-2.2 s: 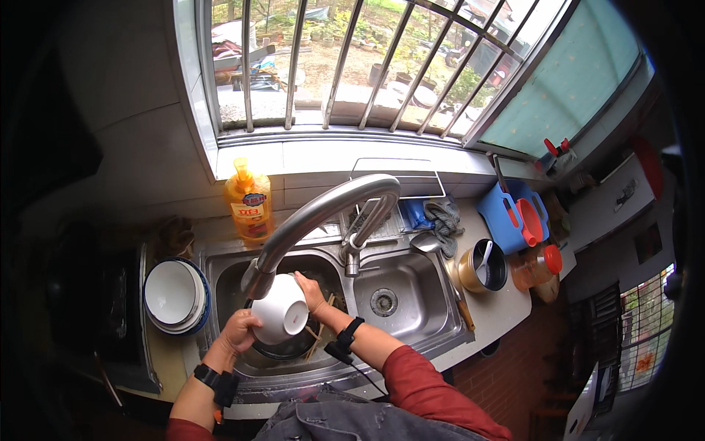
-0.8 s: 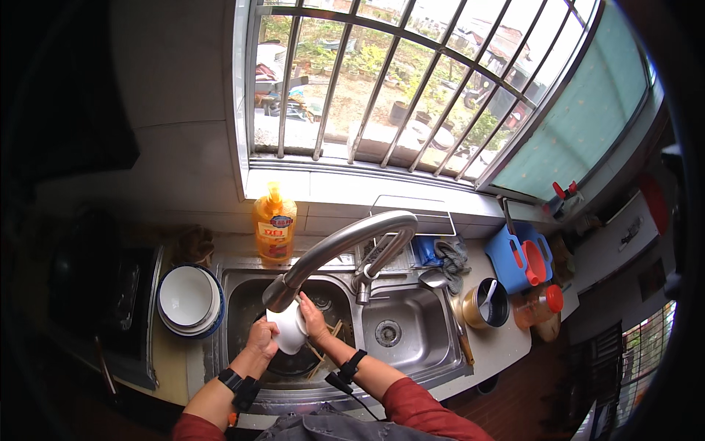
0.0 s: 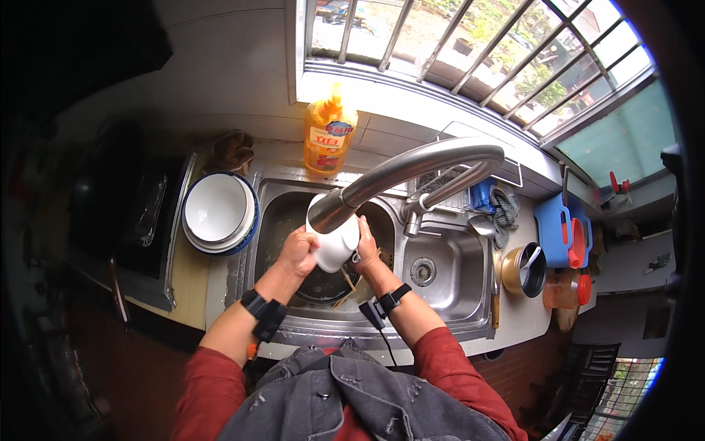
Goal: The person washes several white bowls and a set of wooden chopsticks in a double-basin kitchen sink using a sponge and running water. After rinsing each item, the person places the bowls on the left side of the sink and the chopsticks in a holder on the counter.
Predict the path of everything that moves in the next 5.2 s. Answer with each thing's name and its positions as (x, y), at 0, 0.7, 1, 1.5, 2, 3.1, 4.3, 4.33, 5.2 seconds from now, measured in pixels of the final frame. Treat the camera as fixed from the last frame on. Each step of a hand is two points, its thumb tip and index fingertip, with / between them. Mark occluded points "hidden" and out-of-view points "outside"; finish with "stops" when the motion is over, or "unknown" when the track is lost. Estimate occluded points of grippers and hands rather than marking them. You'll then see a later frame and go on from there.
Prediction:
white bowl: (334, 237) (336, 251) (327, 252) (334, 251) (312, 250) (209, 199) (215, 205) stops
grey dishcloth sponge: (356, 256) (352, 289) (369, 249) (319, 256) (315, 272) (399, 265) (395, 258) stops
bunch of wooden chopsticks: (349, 284) (349, 284) (349, 284) (349, 284) (349, 284) (349, 284) (316, 261) (316, 262) (321, 265)
left hand: (322, 246)/(330, 220) (312, 247)/(311, 222) (306, 243)/(312, 240) (311, 238)/(315, 237) (299, 232)/(298, 217) (187, 218)/(176, 208) (307, 252)/(300, 266) (308, 251)/(302, 263) (298, 242)/(308, 243)
right hand: (358, 215)/(338, 213) (349, 265)/(345, 257) (354, 249)/(356, 246) (316, 268)/(313, 260) (336, 281)/(322, 273) (417, 253)/(423, 240) (334, 276)/(335, 249) (334, 273)/(334, 250) (351, 285)/(353, 285)

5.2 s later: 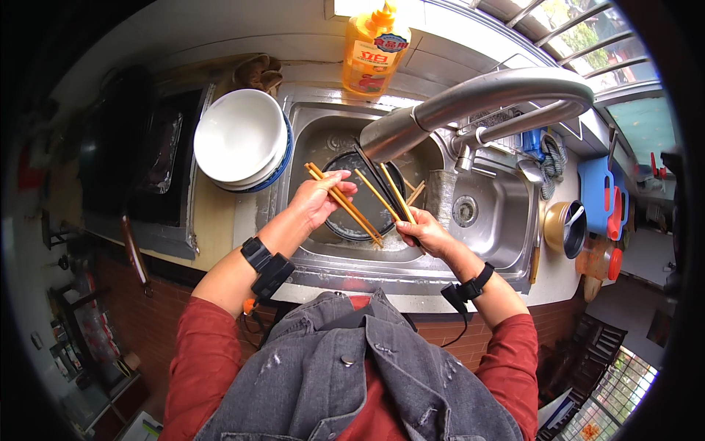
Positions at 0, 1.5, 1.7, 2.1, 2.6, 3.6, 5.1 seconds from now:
bunch of wooden chopsticks: (363, 198) (371, 198) (362, 202) (360, 180) (357, 161) (354, 167) (363, 223)
left hand: (337, 173)/(348, 173) (347, 193)/(349, 195) (358, 187)/(363, 199) (361, 175)/(364, 184) (355, 184)/(349, 189) (349, 195)/(346, 190) (360, 195)/(359, 193)
right hand: (396, 222)/(397, 222) (360, 212)/(362, 203) (343, 227)/(347, 224) (396, 181)/(390, 184) (408, 184)/(406, 183) (407, 226)/(404, 219) (399, 200)/(404, 199)

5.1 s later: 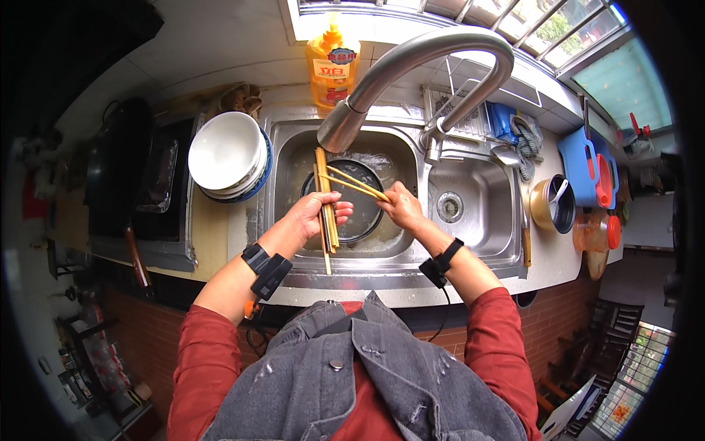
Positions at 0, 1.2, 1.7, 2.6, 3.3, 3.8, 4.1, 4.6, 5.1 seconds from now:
bunch of wooden chopsticks: (327, 206) (326, 162) (335, 170) (338, 205) (327, 181) (279, 114) (287, 85) (324, 58) (328, 66)
left hand: (337, 196)/(337, 195) (350, 159)/(343, 162) (357, 178)/(361, 189) (357, 203)/(349, 208) (335, 159)/(347, 165) (287, 89)/(292, 101) (287, 62)/(294, 70) (326, 35)/(337, 35) (327, 43)/(337, 45)
right hand: (377, 200)/(383, 199) (380, 189)/(365, 185) (348, 215)/(348, 208) (382, 148)/(370, 160) (362, 196)/(362, 192) (408, 132)/(401, 121) (370, 87)/(369, 54) (343, 40)/(331, 23) (355, 40)/(339, 33)

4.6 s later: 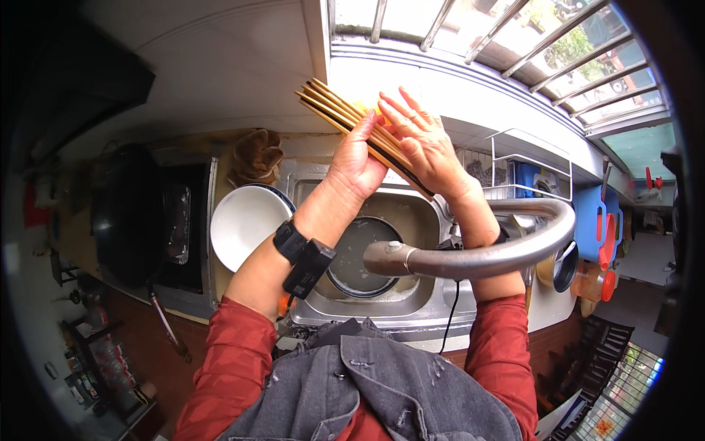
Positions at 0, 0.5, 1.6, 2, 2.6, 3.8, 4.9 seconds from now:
bunch of wooden chopsticks: (365, 137) (369, 147) (349, 286) (362, 283) (374, 283) (374, 289) (407, 274)
left hand: (370, 108)/(381, 103) (370, 115)/(380, 118) (339, 254)/(335, 251) (345, 233)/(339, 231) (383, 262)/(380, 252) (367, 238)/(360, 238) (394, 293)/(392, 282)
right hand: (399, 141)/(382, 104) (410, 136)/(388, 112) (357, 319)/(353, 313) (376, 304)/(379, 298) (376, 314)/(376, 309) (386, 322)/(386, 312) (438, 240)/(430, 248)

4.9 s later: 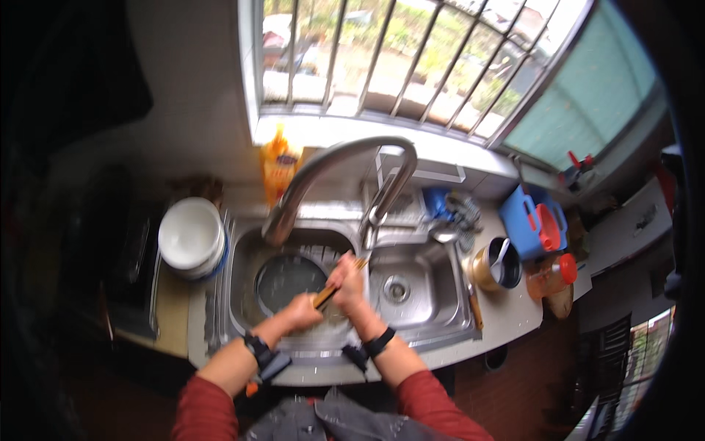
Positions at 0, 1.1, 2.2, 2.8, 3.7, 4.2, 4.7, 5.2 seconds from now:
bunch of wooden chopsticks: (328, 292) (320, 287) (261, 278) (265, 272) (284, 251) (284, 253) (252, 254) (253, 268)
large gold pot with dark interior: (291, 286) (291, 286) (294, 290) (297, 287) (286, 299) (293, 294) (316, 288) (319, 291)
left hand: (321, 315)/(319, 307) (310, 311)/(304, 297) (256, 290)/(256, 285) (262, 280)/(260, 274) (272, 267)/(270, 264) (283, 265)/(275, 251) (260, 264)/(247, 266) (265, 272)/(258, 277)
right hand: (350, 253)/(345, 262) (370, 243)/(366, 262) (328, 307)/(336, 297) (326, 306)/(326, 305) (320, 321)/(327, 319) (328, 327)/(336, 325) (340, 318)/(348, 322) (371, 304)/(368, 295)

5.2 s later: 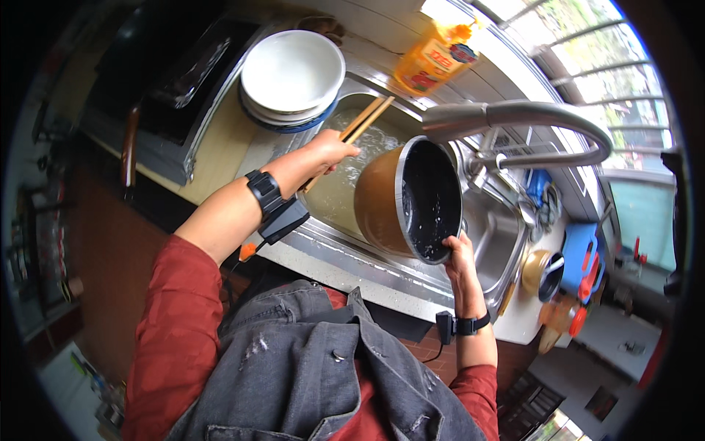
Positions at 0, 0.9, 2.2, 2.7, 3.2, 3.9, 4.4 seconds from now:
bunch of wooden chopsticks: (347, 140) (385, 141) (405, 169) (366, 174) (388, 252) (458, 248) (474, 255)
large gold pot with dark interior: (409, 201) (483, 257) (487, 240) (487, 240) (487, 240) (462, 231) (485, 250)
curved steel faucet spout: (529, 112) (529, 112) (529, 112) (529, 112) (552, 215) (575, 209) (575, 209)
left hand: (360, 151)/(348, 153) (405, 137)/(397, 145) (421, 178)/(406, 178) (385, 184)/(373, 183) (426, 249)/(415, 246) (466, 256)/(459, 255) (470, 270)/(463, 265)
right hand: (445, 240)/(446, 229) (506, 297)/(515, 281) (461, 218)/(449, 201) (466, 145)/(487, 105) (492, 240)/(501, 230) (480, 257)/(477, 255) (497, 254)/(495, 235)

